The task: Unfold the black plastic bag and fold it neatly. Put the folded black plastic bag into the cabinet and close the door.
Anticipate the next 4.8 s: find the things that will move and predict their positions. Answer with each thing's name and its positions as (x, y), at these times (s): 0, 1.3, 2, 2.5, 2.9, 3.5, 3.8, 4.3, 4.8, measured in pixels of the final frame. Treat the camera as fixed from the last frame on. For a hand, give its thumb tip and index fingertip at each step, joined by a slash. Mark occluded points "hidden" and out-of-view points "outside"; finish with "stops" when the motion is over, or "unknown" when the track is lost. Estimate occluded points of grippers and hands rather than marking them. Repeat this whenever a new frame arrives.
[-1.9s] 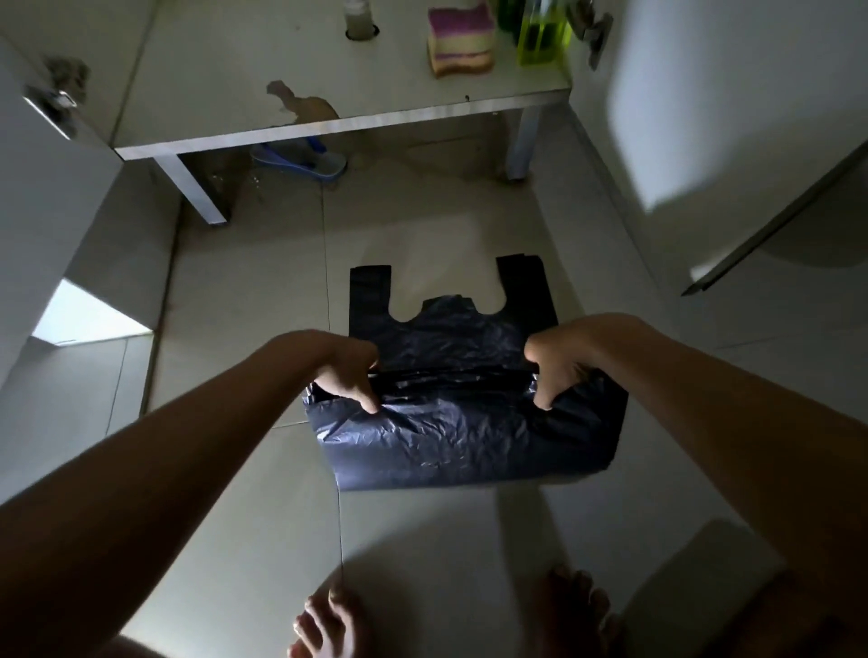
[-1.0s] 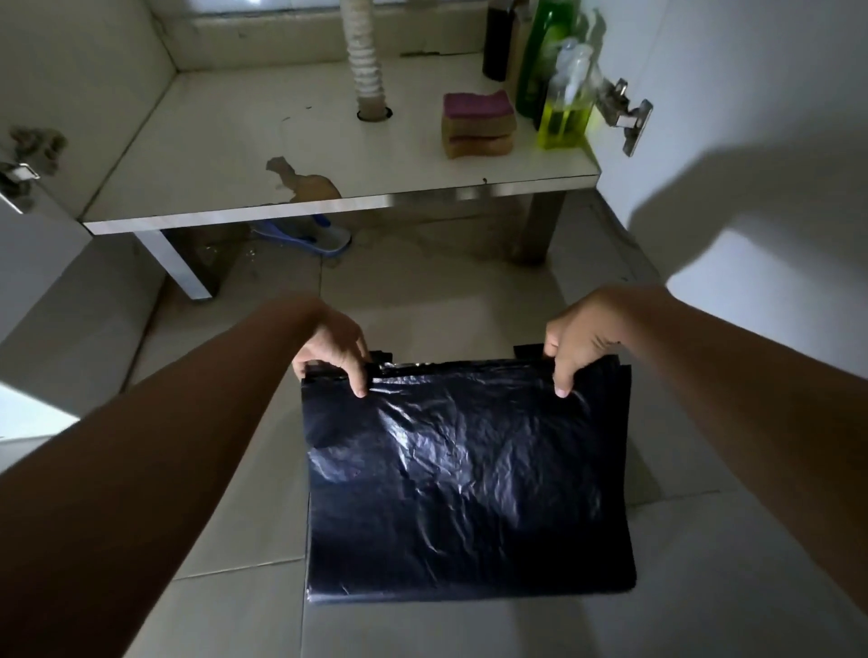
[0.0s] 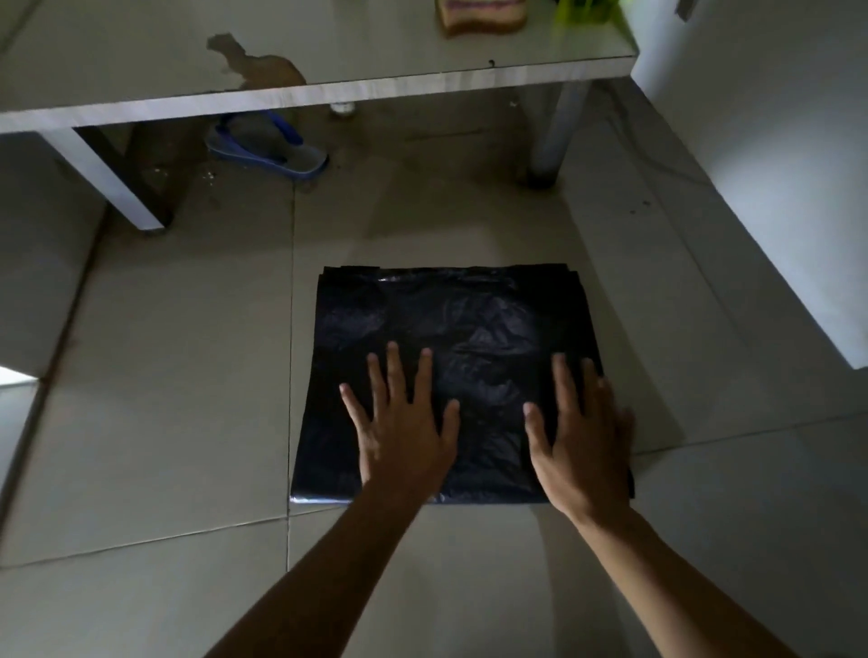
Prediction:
black plastic bag: (458, 383) (440, 383) (360, 381) (358, 389) (354, 389) (353, 385) (300, 254) outside outside
left hand: (453, 397)/(422, 346) (445, 406)/(431, 361) (298, 339)/(322, 348) (325, 400)/(298, 339) (318, 406)/(309, 355) (340, 375)/(306, 391) (277, 283)/(328, 361) outside outside
right hand: (532, 403)/(563, 360) (537, 394)/(528, 367) (289, 461)/(315, 416) (407, 393)/(408, 371) (348, 332)/(329, 276) (392, 367)/(415, 363) (350, 219)/(355, 221) outside outside

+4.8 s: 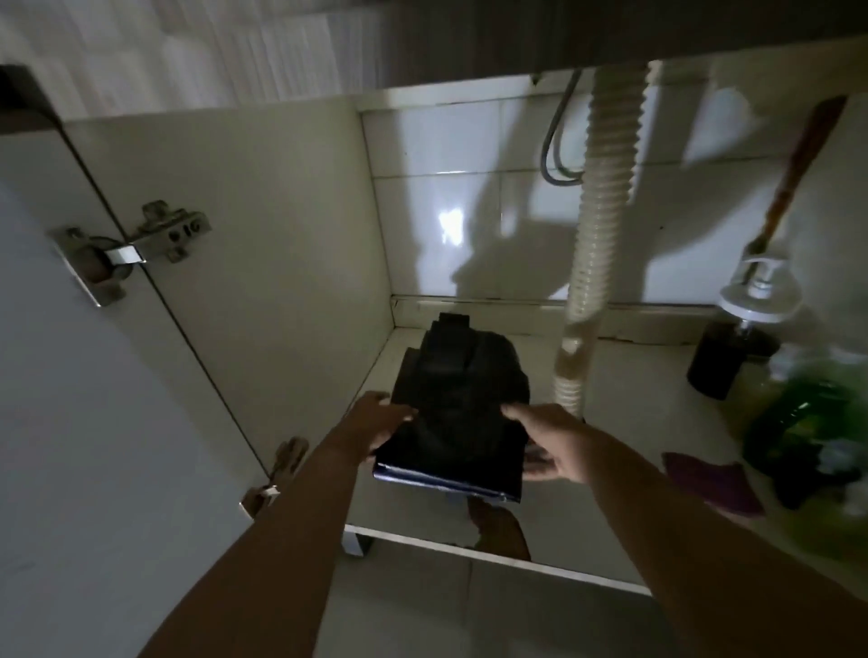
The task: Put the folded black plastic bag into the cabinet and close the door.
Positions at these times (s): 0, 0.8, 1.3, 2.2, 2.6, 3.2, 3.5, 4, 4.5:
black plastic bag: (456, 411) (450, 489) (450, 489) (450, 489) (450, 489) (450, 489) (450, 489) (450, 489) hidden
light wood cabinet door: (95, 421) (95, 421) (95, 421) (95, 421) (95, 421) (95, 421) (95, 421) (178, 371) (370, 402)
left hand: (420, 421)/(398, 408) outside unknown
right hand: (502, 413)/(510, 430) outside unknown

